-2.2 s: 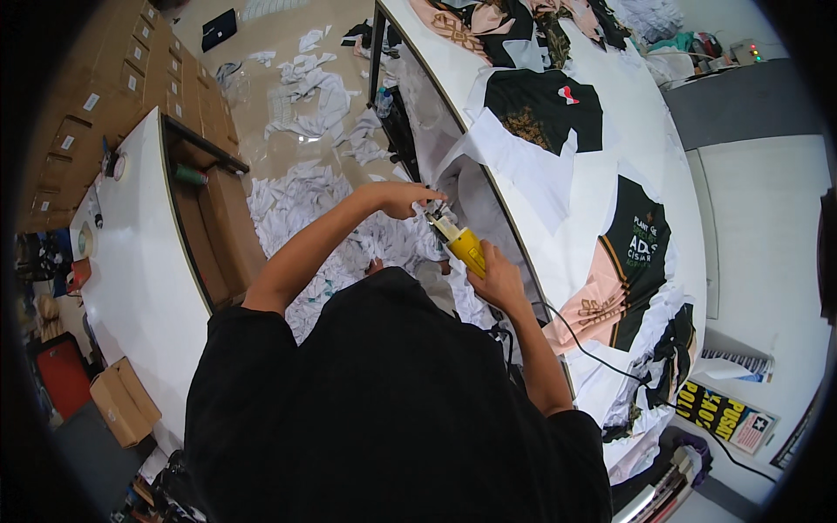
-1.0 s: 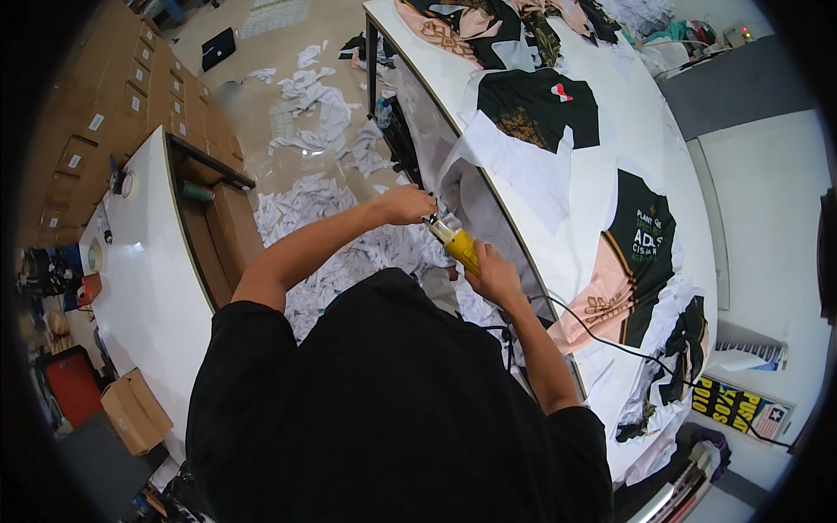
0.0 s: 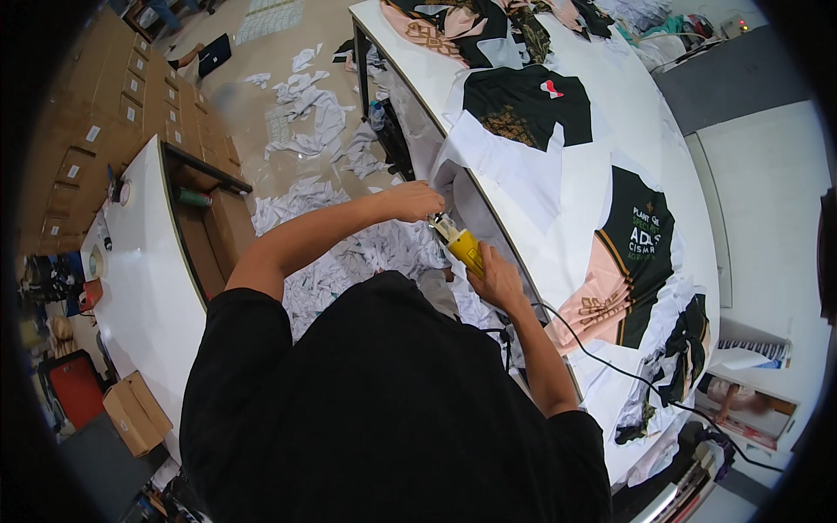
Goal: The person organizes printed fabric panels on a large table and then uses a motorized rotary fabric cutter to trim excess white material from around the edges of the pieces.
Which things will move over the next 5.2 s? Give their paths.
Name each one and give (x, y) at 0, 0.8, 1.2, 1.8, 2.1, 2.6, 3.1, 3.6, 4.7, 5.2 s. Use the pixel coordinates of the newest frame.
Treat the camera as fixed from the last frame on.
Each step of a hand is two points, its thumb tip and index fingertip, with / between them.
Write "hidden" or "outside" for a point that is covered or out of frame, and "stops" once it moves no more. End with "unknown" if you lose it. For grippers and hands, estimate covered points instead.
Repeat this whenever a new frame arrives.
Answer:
yellow rotary fabric cutter: (460, 243) (458, 245) (465, 244) (481, 238) stops
left hand: (424, 221)/(435, 213) (423, 221)/(433, 214) (431, 222)/(442, 214) (450, 215)/(460, 210) (451, 213)/(461, 210) stops
right hand: (465, 273)/(483, 248) (464, 273)/(480, 250) (469, 271)/(486, 248) (490, 264)/(501, 240) stops

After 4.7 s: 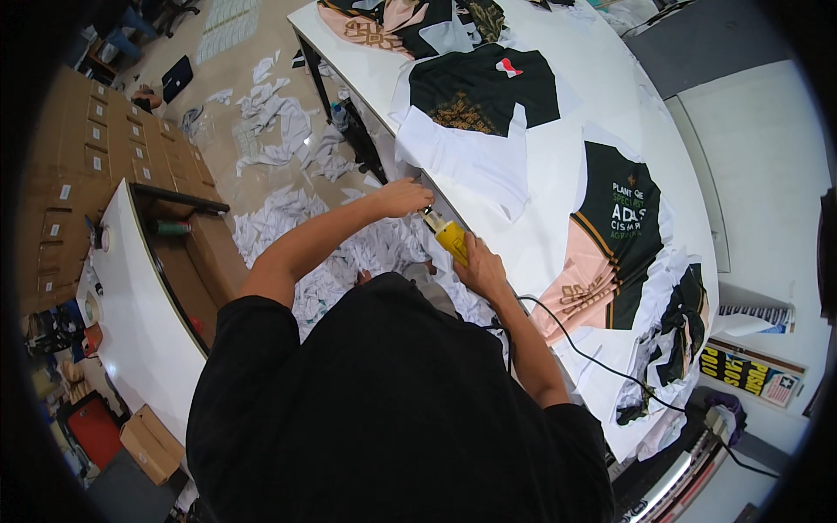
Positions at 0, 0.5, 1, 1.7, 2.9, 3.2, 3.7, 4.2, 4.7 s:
yellow rotary fabric cutter: (449, 235) (447, 234) (447, 234) (446, 235) (447, 235) (447, 233) (530, 216) (589, 283) (581, 306)
left hand: (416, 209)/(426, 205) (416, 209)/(427, 205) (414, 211)/(425, 205) (413, 206)/(424, 206) (415, 206)/(423, 206) (405, 208)/(421, 193) (344, 106)/(342, 99) (540, 158)/(548, 144) (532, 205)/(537, 202)
right hand: (456, 259)/(468, 237) (456, 259)/(468, 238) (456, 260)/(468, 237) (456, 260)/(467, 236) (455, 262)/(468, 238) (456, 262)/(469, 236) (520, 244)/(540, 234) (583, 287)/(586, 290) (575, 308)/(577, 315)

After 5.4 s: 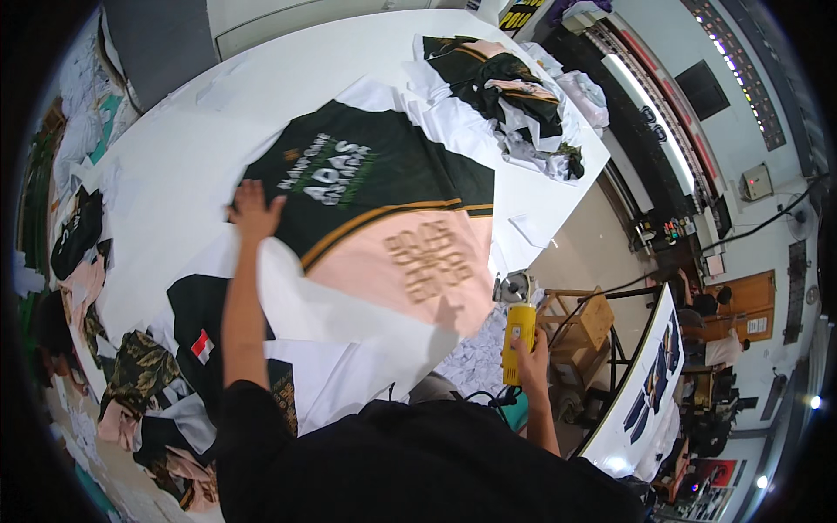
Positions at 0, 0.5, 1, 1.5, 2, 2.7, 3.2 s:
yellow rotary fabric cutter: (519, 322) (490, 302) (470, 321) (507, 308) (485, 314) (459, 314) (452, 330)
green and peach shirt panel with lettering: (377, 209) (273, 210) (271, 257) (283, 261) (273, 265) (279, 259) (281, 269)
left hand: (277, 199)/(252, 183) (342, 263)/(312, 227) (319, 344)/(292, 300) (303, 343)/(276, 293) (310, 337)/(278, 295) (347, 329)/(305, 292) (352, 340)/(307, 298)
right hand: (515, 339)/(524, 330) (489, 321)/(498, 310) (471, 343)/(482, 327) (504, 323)/(496, 317) (487, 329)/(473, 319) (474, 342)/(478, 311) (465, 354)/(469, 323)

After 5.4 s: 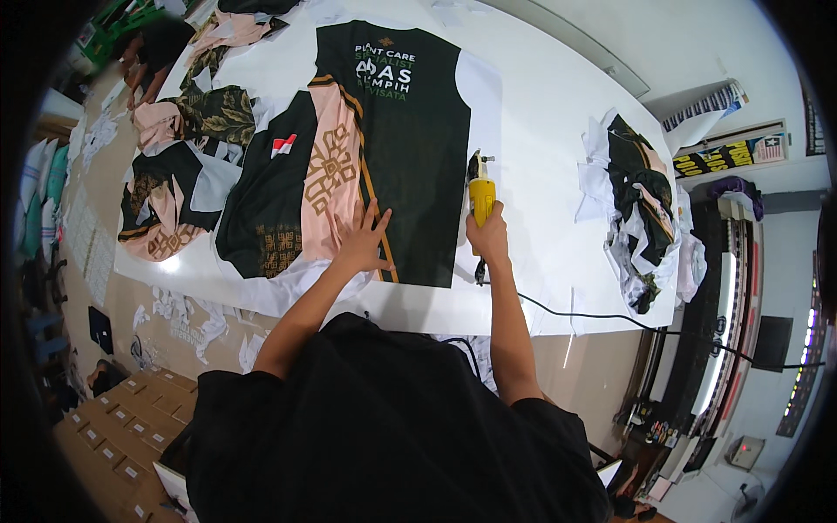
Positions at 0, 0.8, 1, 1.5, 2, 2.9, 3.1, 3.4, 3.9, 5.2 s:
yellow rotary fabric cutter: (481, 191) (488, 108) (491, 146) (490, 214) (484, 191) (472, 171) (469, 164) (468, 157) (467, 145) (510, 135)
green and peach shirt panel with lettering: (390, 157) (391, 151) (376, 170) (372, 187) (370, 186) (367, 183) (368, 179) (368, 178) (368, 180) (371, 173)
left hand: (389, 271)/(388, 211) (379, 280)/(382, 220) (347, 304)/(355, 255) (369, 286)/(351, 232) unknown
right hand: (472, 216)/(493, 207) (480, 129)/(499, 125) (486, 170)/(503, 161) (496, 243)/(509, 218) (494, 219)/(503, 193) (478, 199)/(490, 177) (470, 192)/(487, 173) (462, 182)/(482, 169) (456, 165)/(480, 159) (500, 141)/(517, 150)

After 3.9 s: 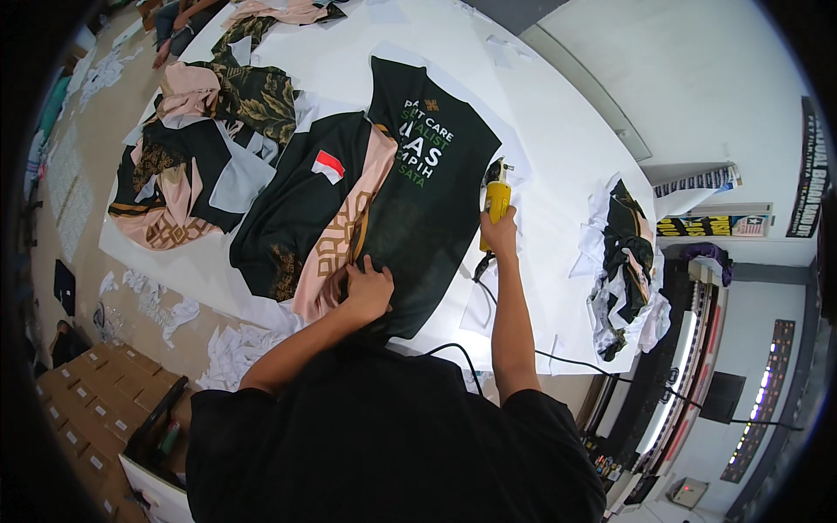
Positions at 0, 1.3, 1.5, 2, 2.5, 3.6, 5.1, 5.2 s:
yellow rotary fabric cutter: (497, 195) (531, 189) (539, 256) (523, 334) (481, 343) (484, 308) (490, 277) (489, 273)
green and peach shirt panel with lettering: (399, 209) (404, 202) (407, 203) (410, 224) (404, 237) hidden hidden (395, 240)
left hand: (387, 312)/(382, 268) (390, 280)/(375, 262) (436, 223)/(427, 191) (409, 284)/(428, 232) (395, 304)/(411, 245) unknown
right hand: (484, 212)/(505, 210) (522, 193)/(533, 203) (529, 264)/(538, 267) (509, 350)/(523, 341) (473, 362)/(491, 351) (474, 328)/(490, 323) (490, 300)/(504, 285) (488, 296)/(502, 283)

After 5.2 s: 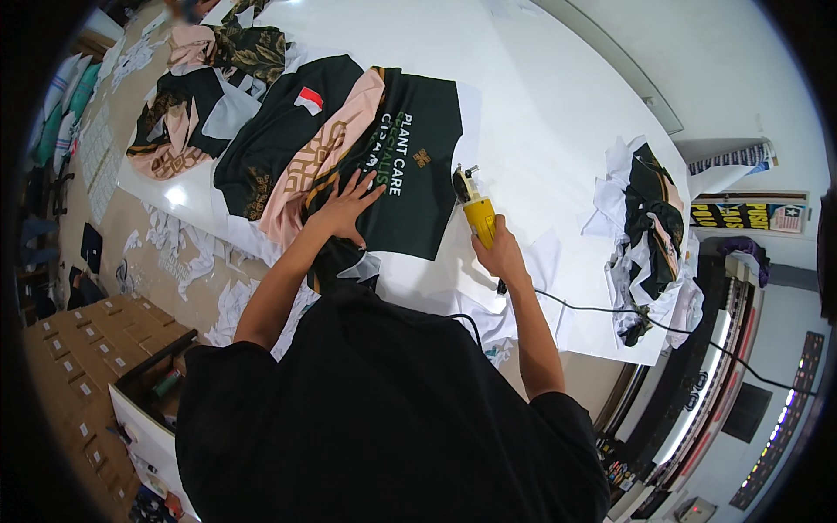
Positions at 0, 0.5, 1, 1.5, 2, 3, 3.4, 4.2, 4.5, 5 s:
yellow rotary fabric cutter: (477, 212) (473, 186) (479, 162) (482, 188) (484, 162) (535, 193) (542, 236) (522, 319) (535, 325) (553, 297)
green and peach shirt panel with lettering: (375, 171) (379, 168) (382, 165) (380, 169) (377, 169) (270, 113) (174, 106) (193, 116) stops
dark green sleeve panel with red and white flag: (277, 136) (277, 136) (277, 136) (277, 136) (277, 136) (277, 136) (277, 136) (343, 141) (343, 107) (494, 167)
left hand: (356, 247)/(384, 186) (362, 249)/(388, 189) (367, 251)/(391, 191) (353, 253)/(383, 197) (349, 253)/(381, 196) (164, 84)/(166, 67) (110, 59)/(107, 43) (402, 151)/(391, 115) (410, 79)/(373, 62) (495, 154)/(489, 121)
right hand: (476, 237)/(494, 225) (463, 207)/(485, 204) (463, 174)/(489, 178) (470, 206)/(493, 205) (474, 182)/(496, 180) (531, 203)/(535, 210) (535, 245)/(535, 250) (513, 328)/(514, 331) (527, 332)/(526, 336) (544, 308)/(542, 310)

